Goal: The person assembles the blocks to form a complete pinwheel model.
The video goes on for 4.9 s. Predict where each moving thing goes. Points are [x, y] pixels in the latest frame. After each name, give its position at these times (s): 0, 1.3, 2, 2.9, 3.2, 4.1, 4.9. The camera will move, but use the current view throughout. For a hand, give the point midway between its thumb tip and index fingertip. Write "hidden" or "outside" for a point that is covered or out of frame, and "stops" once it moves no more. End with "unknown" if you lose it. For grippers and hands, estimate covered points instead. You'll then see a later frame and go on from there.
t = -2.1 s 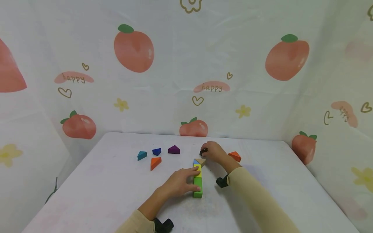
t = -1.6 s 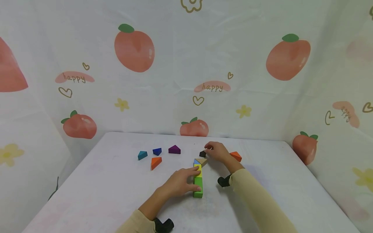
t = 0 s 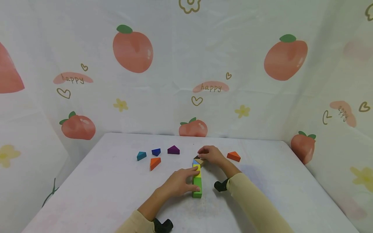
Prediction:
orange triangular block: [234, 156] [234, 156] hidden [232, 155] [232, 154] [228, 150] [213, 142]
right hand: [196, 156] [211, 149] [225, 152] [229, 155] [230, 156] [226, 153] [210, 144]

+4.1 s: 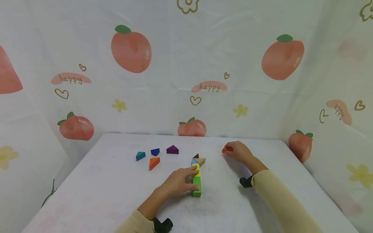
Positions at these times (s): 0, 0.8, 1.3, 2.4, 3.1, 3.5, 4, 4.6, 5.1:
orange triangular block: [227, 150] [212, 141] [206, 141] [202, 143] [201, 149] [201, 150] [198, 151] [197, 151] [195, 152]
right hand: [225, 152] [208, 144] [204, 143] [200, 145] [200, 146] [200, 147] [199, 148] [197, 149] [195, 151]

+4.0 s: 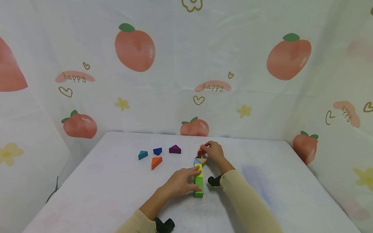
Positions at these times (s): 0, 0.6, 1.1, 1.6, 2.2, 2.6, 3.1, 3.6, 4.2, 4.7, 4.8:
right hand: [201, 148] [200, 149] [197, 151] [197, 152] [197, 152] [197, 153] [197, 153] [200, 150] [209, 154] [206, 167] [204, 169]

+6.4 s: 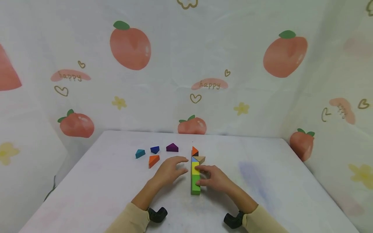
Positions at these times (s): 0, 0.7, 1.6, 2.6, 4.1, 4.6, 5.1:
purple triangular block: [172, 148] [172, 148] [175, 148] [176, 147] [182, 155] [182, 157] [182, 158]
left hand: [186, 166] [182, 149] [175, 147] [174, 147] [182, 156] [182, 157] [174, 150]

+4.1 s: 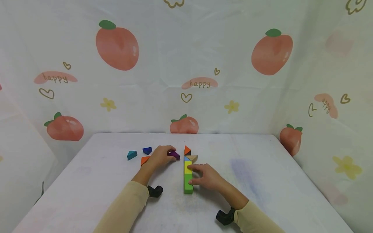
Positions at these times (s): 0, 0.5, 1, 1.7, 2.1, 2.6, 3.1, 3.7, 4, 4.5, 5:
dark blue triangular block: [147, 150] [147, 150] [147, 150] [147, 150] [148, 150] [148, 149] [153, 144] [168, 145] [174, 146] [178, 148] [180, 151]
left hand: [174, 156] [174, 156] [165, 150] [152, 149] [149, 150] [147, 150] [154, 145] [168, 146] [174, 146] [178, 149] [178, 150]

